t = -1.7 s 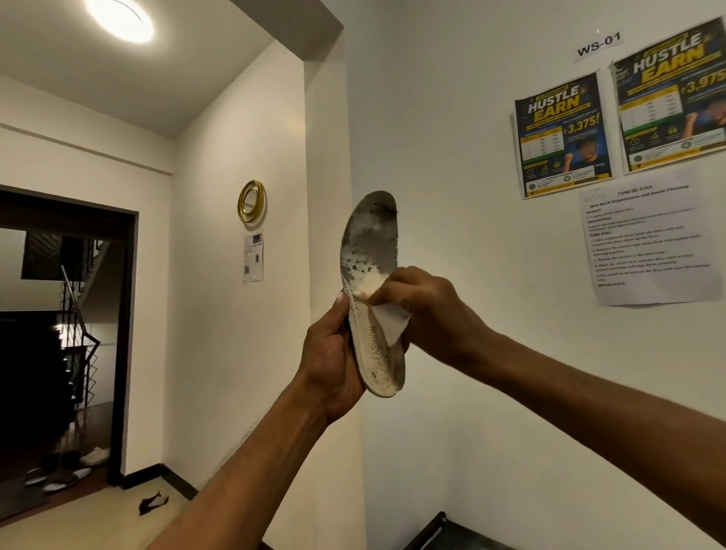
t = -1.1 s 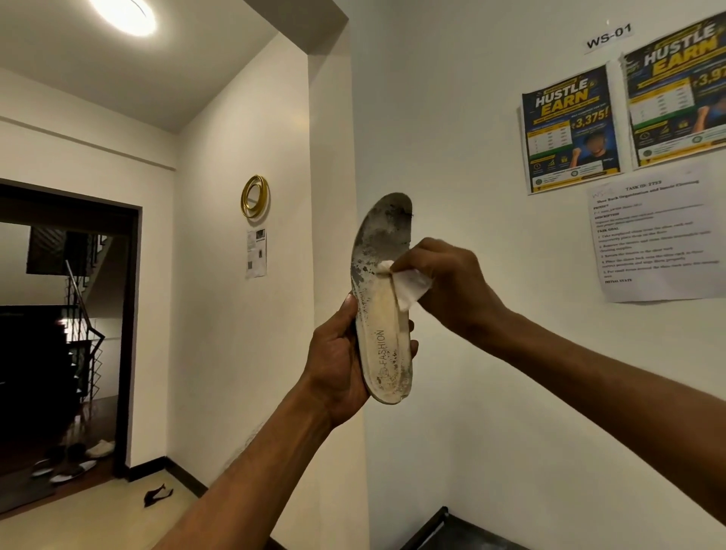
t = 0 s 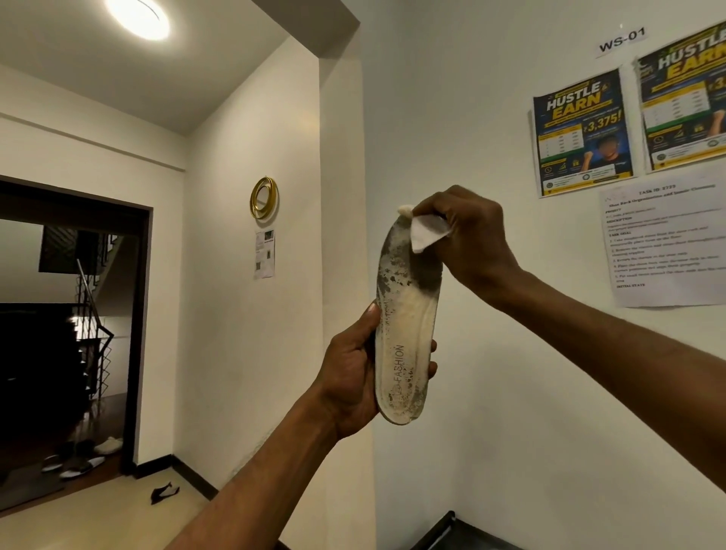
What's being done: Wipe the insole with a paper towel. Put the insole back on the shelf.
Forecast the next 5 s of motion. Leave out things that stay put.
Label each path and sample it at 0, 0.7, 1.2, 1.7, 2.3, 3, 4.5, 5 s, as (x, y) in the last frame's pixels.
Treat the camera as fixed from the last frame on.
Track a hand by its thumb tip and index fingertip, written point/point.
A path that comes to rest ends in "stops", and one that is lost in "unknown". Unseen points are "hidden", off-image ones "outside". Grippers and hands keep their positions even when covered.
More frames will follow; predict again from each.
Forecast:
white insole with dark gray worn toe: (407, 318) (362, 297) (272, 323) (176, 495) outside outside outside outside
white paper towel: (425, 230) (378, 348) (298, 344) (200, 500) outside outside outside hidden
left hand: (379, 307)/(421, 314) (331, 299)/(370, 294) (243, 326)/(281, 322) (152, 495)/(193, 482) outside outside outside outside
right hand: (416, 237)/(418, 213) (364, 356)/(356, 330) (284, 348)/(283, 328) (188, 507)/(188, 488) outside outside outside outside

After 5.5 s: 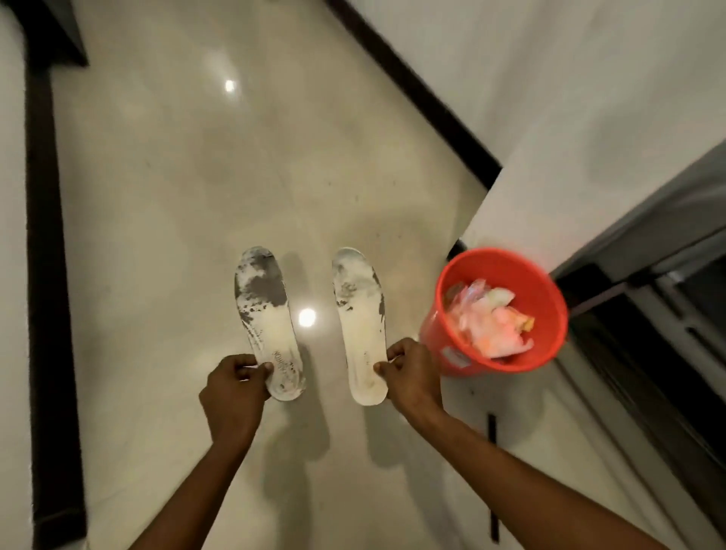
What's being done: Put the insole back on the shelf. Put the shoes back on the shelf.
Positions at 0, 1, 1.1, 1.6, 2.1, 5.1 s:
white insole with dark gray worn toe: (269, 323) hidden hidden outside outside outside
white insole with light scuffs: (361, 325) hidden outside outside outside hidden
left hand: (268, 365)/(258, 363) outside outside outside outside unknown

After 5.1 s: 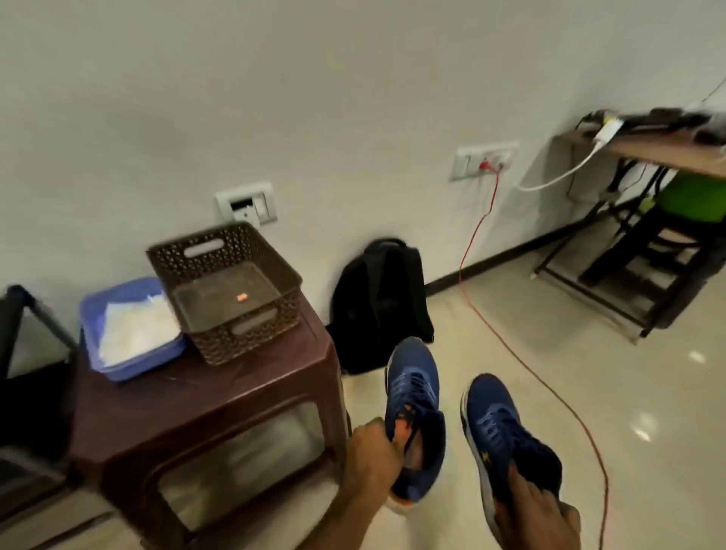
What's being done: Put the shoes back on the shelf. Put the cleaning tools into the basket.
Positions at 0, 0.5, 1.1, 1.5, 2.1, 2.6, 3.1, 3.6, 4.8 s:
navy and orange sneaker: (413, 420) (341, 228) outside outside outside stops
navy and orange sneaker: (507, 448) (541, 236) outside outside outside outside outside stops
left hand: (399, 434)/(391, 443) (292, 248)/(268, 266) unknown
right hand: (487, 476)/(500, 450) (560, 329)/(575, 316) unknown

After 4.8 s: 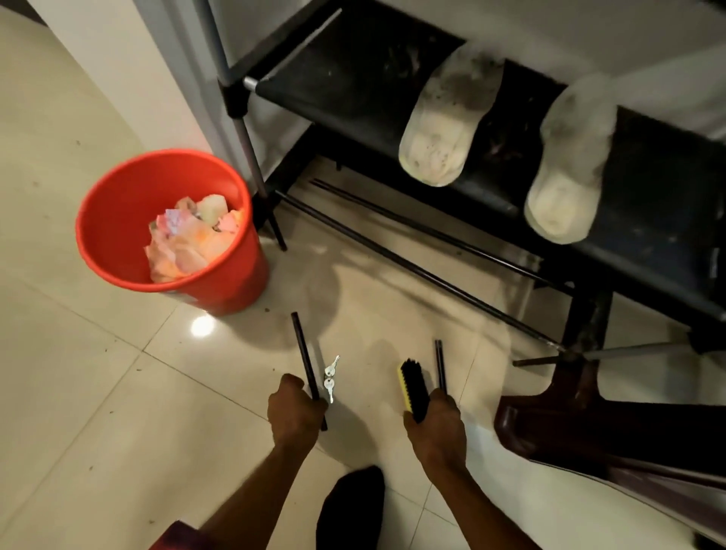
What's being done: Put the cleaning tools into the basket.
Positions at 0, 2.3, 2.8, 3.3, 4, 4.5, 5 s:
thin black stick: (440, 369) (440, 369) (440, 369) (440, 369) (440, 369) (443, 377) (419, 374)
yellow brush with black bristles: (414, 389) hidden hidden outside stops
small silver keys: (330, 379) (330, 379) (330, 379) (330, 379) (330, 379) (335, 366) (348, 382)
right hand: (404, 415)/(426, 404) outside unknown

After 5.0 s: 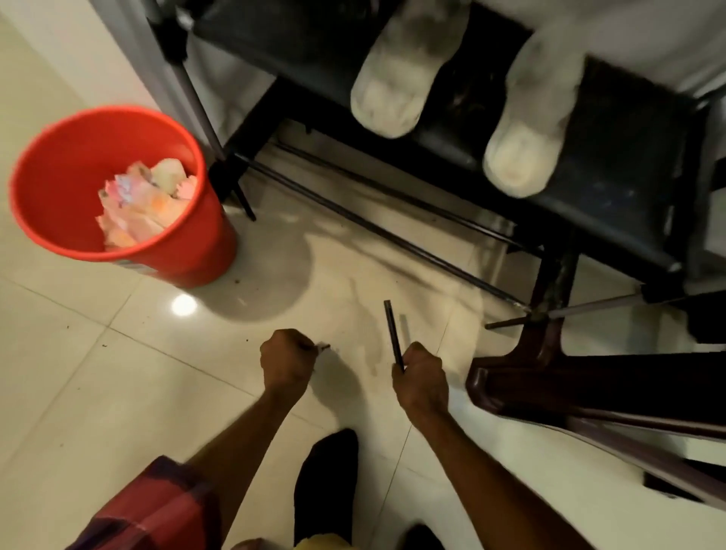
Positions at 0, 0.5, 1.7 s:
thin black stick: (394, 337) (658, 301) outside
small silver keys: (321, 347) (458, 335) hidden
left hand: (315, 350)/(315, 351) (418, 325)/(409, 332) unknown
right hand: (395, 363)/(405, 361) (708, 428)/outside unknown

